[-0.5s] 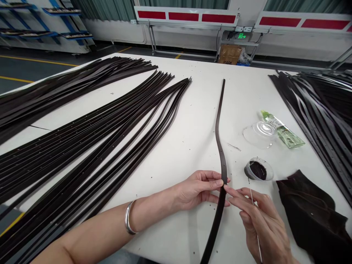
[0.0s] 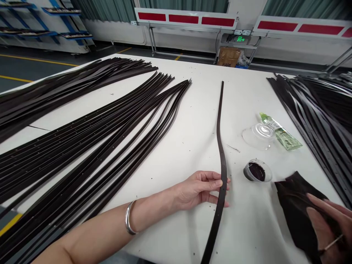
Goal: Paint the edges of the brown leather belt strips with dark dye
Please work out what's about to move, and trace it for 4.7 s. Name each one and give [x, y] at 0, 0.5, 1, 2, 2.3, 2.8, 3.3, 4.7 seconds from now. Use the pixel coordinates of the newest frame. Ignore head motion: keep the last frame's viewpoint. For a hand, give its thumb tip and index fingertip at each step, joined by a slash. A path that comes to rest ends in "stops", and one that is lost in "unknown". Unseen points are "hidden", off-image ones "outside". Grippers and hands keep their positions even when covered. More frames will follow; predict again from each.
dark brown leather belt strip: [224, 170] [231, 173] [246, 181] [229, 170] [229, 165] [229, 166] [228, 166] [229, 169]
thin metal dye applicator: [284, 232] [314, 247] [272, 214] [313, 176] [280, 163] [272, 163] [299, 167] [261, 198]
left hand: [225, 183]/[228, 184] [227, 200]/[230, 198] [225, 214]/[234, 213] [227, 195]/[230, 191] [227, 192]/[229, 189] [227, 192]/[229, 190] [226, 190]/[229, 187] [228, 192]/[232, 188]

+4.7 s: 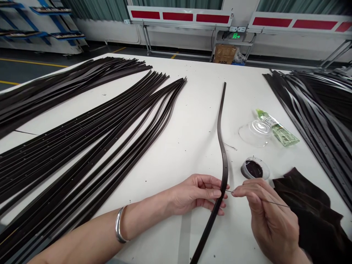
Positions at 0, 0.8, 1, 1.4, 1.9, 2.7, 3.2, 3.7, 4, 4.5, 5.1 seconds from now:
dark brown leather belt strip: [225, 169] [225, 170] [226, 168] [234, 174] [226, 177] [224, 168] stops
thin metal dye applicator: [259, 199] [258, 201] [301, 202] [269, 183] [269, 201] [273, 162] [291, 164] [283, 178] [263, 196] [258, 196] [256, 198]
left hand: [225, 195]/[229, 189] [224, 194]/[229, 189] [223, 195]/[228, 189] [223, 213]/[233, 211] [222, 200]/[230, 198] [221, 189]/[223, 190] [221, 189]/[222, 188] [222, 191]/[225, 187] [222, 192]/[226, 187] [222, 193]/[228, 187] [222, 192]/[229, 186]
right hand: [248, 197]/[236, 197] [249, 199]/[235, 198] [273, 192]/[257, 187] [241, 175]/[249, 174] [248, 187]/[253, 180] [261, 162]/[257, 170] [276, 161]/[264, 169] [271, 174]/[253, 183] [251, 192]/[239, 193] [244, 193]/[234, 195] [244, 193]/[233, 195]

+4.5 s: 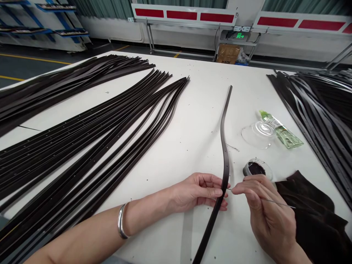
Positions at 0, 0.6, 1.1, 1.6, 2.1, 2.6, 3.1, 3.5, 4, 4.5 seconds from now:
dark brown leather belt strip: [226, 171] [226, 171] [226, 171] [236, 170] [235, 174] [225, 183] [232, 152] [228, 164] [227, 164] [226, 167]
thin metal dye applicator: [262, 199] [260, 201] [272, 201] [272, 180] [276, 182] [264, 209] [289, 162] [277, 164] [296, 166] [285, 177]
left hand: [225, 194]/[231, 188] [224, 193]/[231, 187] [224, 194]/[230, 188] [225, 212]/[231, 204] [224, 168]/[235, 177] [224, 197]/[227, 194] [232, 164]/[230, 167] [228, 188]/[224, 190] [224, 186]/[222, 186] [224, 188]/[224, 186]
right hand: [246, 195]/[237, 196] [247, 195]/[236, 196] [259, 194]/[241, 192] [244, 167]/[247, 167] [249, 158]/[256, 162] [243, 181]/[246, 184] [280, 159]/[265, 165] [266, 163]/[263, 173] [279, 163]/[270, 172] [270, 174]/[255, 181]

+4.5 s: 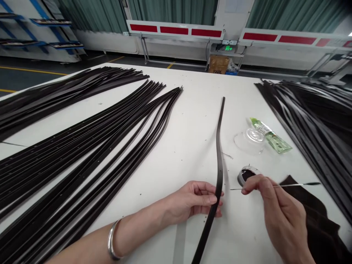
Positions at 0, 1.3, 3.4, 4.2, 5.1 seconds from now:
dark brown leather belt strip: [220, 178] [222, 180] [229, 189] [227, 203] [219, 178]
thin metal dye applicator: [275, 186] [253, 207] hidden [274, 224] [268, 173]
left hand: [218, 201]/[219, 198] [220, 203]/[221, 200] [218, 235]/[225, 223] [219, 228]/[227, 220] [215, 200]/[216, 196]
right hand: [261, 184]/[248, 192] [241, 203]/[230, 204] unknown

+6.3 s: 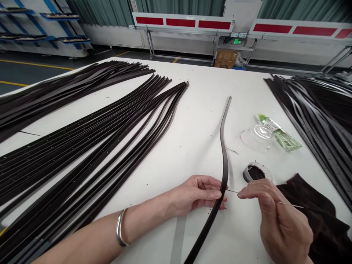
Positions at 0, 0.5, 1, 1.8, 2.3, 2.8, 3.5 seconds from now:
thin metal dye applicator: [265, 199] [262, 199] [268, 204] [274, 167] [293, 170] [286, 191] [265, 203]
right hand: [260, 199]/[248, 199] [254, 198]/[241, 197] [251, 200]/[239, 198] [264, 167]/[261, 176] [282, 168]/[272, 175] [279, 188]/[259, 192] [252, 198]/[240, 198]

